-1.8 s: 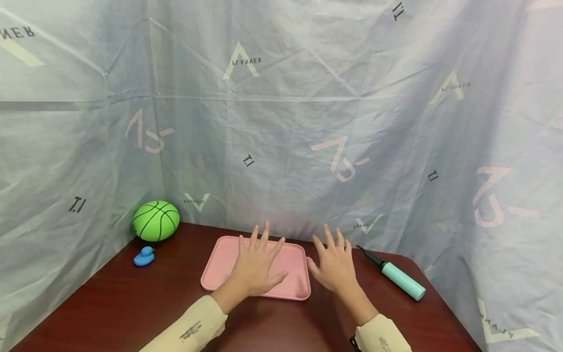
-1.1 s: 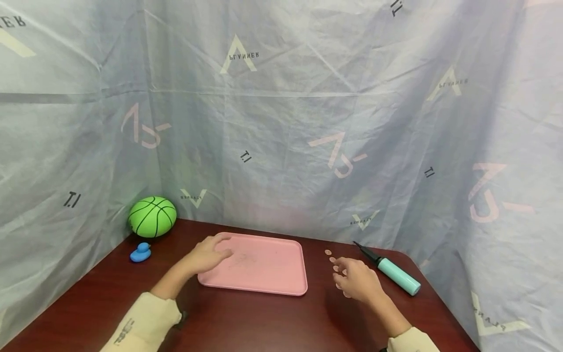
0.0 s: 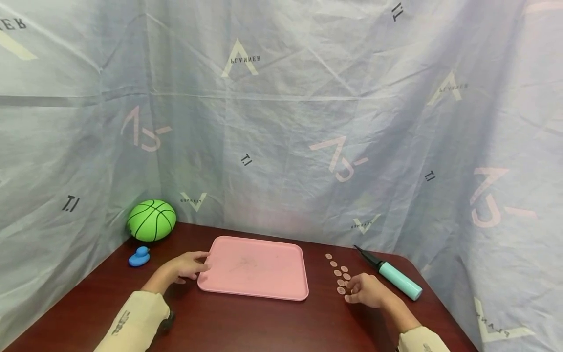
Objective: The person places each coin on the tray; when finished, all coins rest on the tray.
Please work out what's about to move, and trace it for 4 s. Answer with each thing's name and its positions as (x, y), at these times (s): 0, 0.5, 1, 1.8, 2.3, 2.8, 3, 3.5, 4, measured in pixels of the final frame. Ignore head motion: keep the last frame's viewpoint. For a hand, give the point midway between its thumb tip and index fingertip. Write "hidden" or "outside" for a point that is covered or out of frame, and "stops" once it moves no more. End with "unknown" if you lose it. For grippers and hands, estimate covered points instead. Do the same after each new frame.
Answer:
silver coin: (347, 298) (348, 298) (349, 299) (350, 298) (345, 299) (329, 285) (318, 276) (296, 270) (278, 269)
right hand: (349, 295) (350, 300) (352, 302) (352, 303) (348, 304) (330, 287) (319, 277) (298, 270) (281, 270)

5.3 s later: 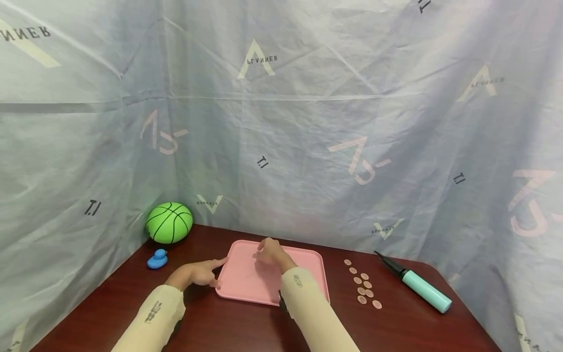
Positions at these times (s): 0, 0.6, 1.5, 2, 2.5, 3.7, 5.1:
pink plastic tray: (273, 272) (273, 272) (274, 282) (278, 300) (282, 313) (287, 318) (290, 320)
silver coin: (256, 255) (248, 252) (256, 287) stops
silver coin: (362, 299) (362, 299) (362, 299) (362, 299) (362, 299) (360, 298) (329, 283)
left hand: (226, 272) (227, 272) (226, 279) (224, 301) (226, 320) (236, 296) (242, 289)
right hand: (259, 254) (253, 255) (314, 263) (360, 288) (368, 301) (364, 300) (332, 287)

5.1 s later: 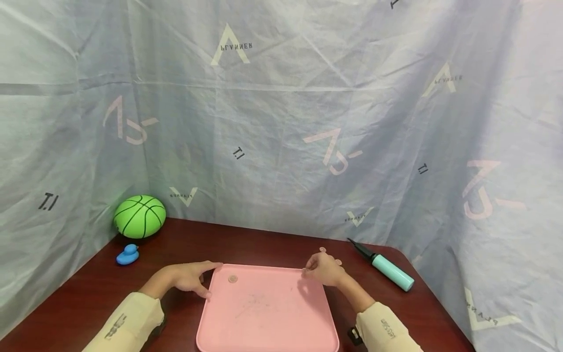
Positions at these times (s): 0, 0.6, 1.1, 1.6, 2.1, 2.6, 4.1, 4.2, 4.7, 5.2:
silver coin: (305, 271) (274, 283) (262, 284) (251, 282) (245, 279) stops
right hand: (308, 274) (278, 288) (266, 285) (254, 284) (249, 282) (249, 280) (300, 270) (309, 271) (340, 277) (345, 278)

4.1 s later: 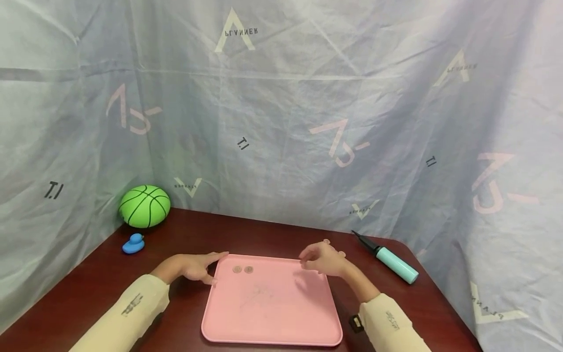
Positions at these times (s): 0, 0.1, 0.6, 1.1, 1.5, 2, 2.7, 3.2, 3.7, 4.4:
silver coin: (345, 271) (345, 271) (345, 271) (345, 271) (345, 271) (344, 272) (319, 271) (300, 270) (293, 277) (287, 278)
right hand: (304, 263) (313, 264) (344, 270) (349, 271) (348, 273) (348, 274) (323, 269) (305, 271) (295, 278) (291, 280)

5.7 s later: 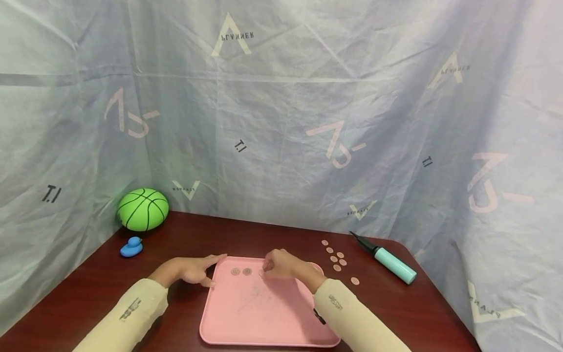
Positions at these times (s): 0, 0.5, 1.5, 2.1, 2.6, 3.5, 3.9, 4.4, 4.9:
right hand: (266, 274) (261, 274) (276, 274) (301, 270) (329, 273) (356, 280) stops

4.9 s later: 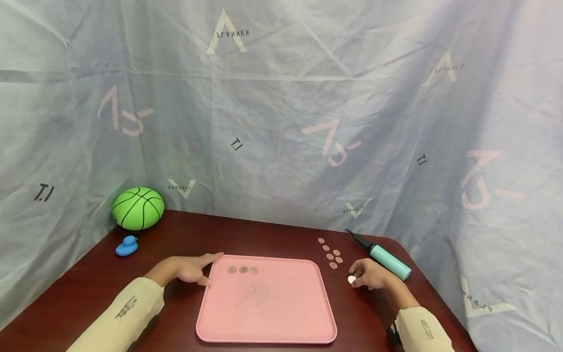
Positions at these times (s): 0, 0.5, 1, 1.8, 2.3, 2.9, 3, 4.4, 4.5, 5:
silver coin: (352, 280) (352, 280) (348, 280) (320, 268) (300, 272) (288, 275) (285, 274) (266, 271) stops
right hand: (354, 280) (354, 283) (351, 283) (321, 271) (304, 273) (291, 277) (289, 276) (269, 271) stops

